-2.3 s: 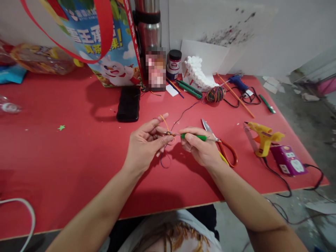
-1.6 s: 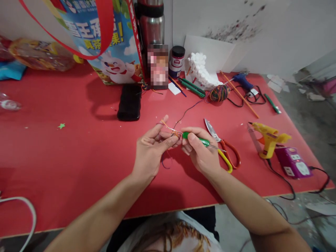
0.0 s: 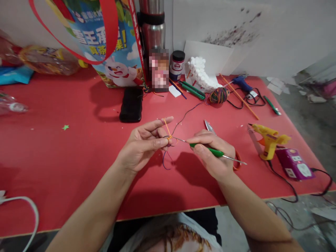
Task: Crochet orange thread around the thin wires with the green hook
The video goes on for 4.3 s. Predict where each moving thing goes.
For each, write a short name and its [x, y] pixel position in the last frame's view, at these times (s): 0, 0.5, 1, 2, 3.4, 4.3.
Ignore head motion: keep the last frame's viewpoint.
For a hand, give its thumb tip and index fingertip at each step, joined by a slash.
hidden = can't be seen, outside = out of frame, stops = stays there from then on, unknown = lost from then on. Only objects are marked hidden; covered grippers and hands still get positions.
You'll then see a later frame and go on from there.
green-handled crochet hook: [207, 149] [211, 147] [200, 141] [191, 128] [194, 138] [196, 132]
crochet piece of orange thread and thin wires: [169, 139] [172, 148] [179, 139] [175, 136] [174, 140] [177, 141]
left hand: [172, 141]/[173, 118] [173, 148]/[179, 128] [180, 143]/[174, 119] [175, 132]/[172, 133] [177, 134]/[176, 136] [180, 135]/[176, 141]
right hand: [195, 145]/[188, 141] [202, 146]/[194, 144] [195, 136]/[187, 135] [174, 142]/[175, 136] [177, 144]/[179, 142] [181, 139]/[179, 142]

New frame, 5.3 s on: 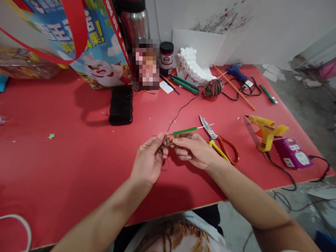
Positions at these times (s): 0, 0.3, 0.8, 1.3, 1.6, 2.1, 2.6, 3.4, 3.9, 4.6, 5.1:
green-handled crochet hook: [185, 131] [183, 128] [183, 127] [185, 129] [183, 128] [185, 134] [195, 139] [189, 135] [189, 137] [189, 137] [195, 131]
crochet piece of orange thread and thin wires: [169, 140] [167, 139] [167, 137] [169, 139] [166, 139] [166, 140] [170, 140] [169, 136] [171, 139] [172, 140] [175, 135]
left hand: [167, 134]/[166, 137] [165, 133]/[165, 137] [163, 132]/[164, 136] [164, 132]/[167, 134] [162, 131]/[165, 135] [164, 132]/[166, 133] [169, 135]/[172, 132] [169, 136]/[170, 138] [172, 137]/[170, 139] [175, 140]/[169, 142] [167, 133]/[167, 132]
right hand: [173, 140]/[169, 142] [172, 144]/[170, 139] [173, 139]/[175, 140] [173, 140]/[173, 140] [170, 143]/[174, 140] [169, 146]/[172, 140] [179, 137]/[177, 135] [179, 134]/[176, 130] [176, 136]/[173, 132] [173, 141]/[174, 134] [180, 132]/[183, 128]

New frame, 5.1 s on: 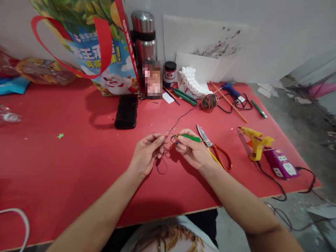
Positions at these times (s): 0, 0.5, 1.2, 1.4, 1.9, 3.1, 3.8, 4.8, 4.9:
green-handled crochet hook: [191, 138] [195, 137] [191, 142] [198, 139] [191, 141] [186, 151] [184, 155] [176, 148] [176, 148]
crochet piece of orange thread and thin wires: [174, 140] [178, 140] [172, 144] [178, 141] [171, 143] [169, 143] [168, 143] [163, 145] [163, 145]
left hand: [167, 138]/[167, 137] [156, 131]/[157, 134] [169, 141]/[170, 142] [175, 145]/[174, 144] [169, 140]/[168, 139] [170, 142]/[168, 140] [172, 142]/[169, 143] [165, 138]/[162, 142] [166, 138]/[163, 142]
right hand: [179, 138]/[181, 134] [183, 138]/[185, 134] [178, 143]/[179, 140] [184, 139]/[185, 135] [176, 142]/[178, 139] [171, 147]/[171, 145] [172, 149]/[168, 146] [167, 152]/[164, 139] [168, 151]/[164, 139]

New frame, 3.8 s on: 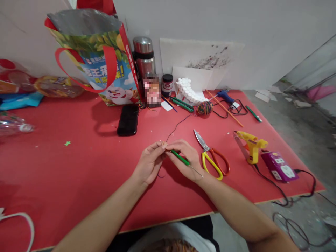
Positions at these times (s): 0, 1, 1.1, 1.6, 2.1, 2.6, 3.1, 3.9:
green-handled crochet hook: [180, 157] [173, 152] [173, 152] [173, 152] [174, 154] [173, 155] [162, 147] [155, 141]
crochet piece of orange thread and thin wires: [165, 147] [161, 149] [161, 149] [161, 149] [161, 150] [161, 151] [153, 144] [146, 137]
left hand: [169, 146]/[166, 147] [163, 142]/[160, 146] [163, 142]/[161, 146] [163, 143]/[161, 146] [164, 144]/[162, 147] [164, 145]/[162, 147] [154, 138]/[153, 139] [146, 133]/[145, 134]
right hand: [169, 153]/[165, 150] [165, 156]/[162, 143] [165, 155]/[162, 143] [166, 155]/[162, 143] [167, 156]/[162, 144] [166, 156]/[161, 145] [172, 143]/[173, 124] [144, 115]/[152, 105]

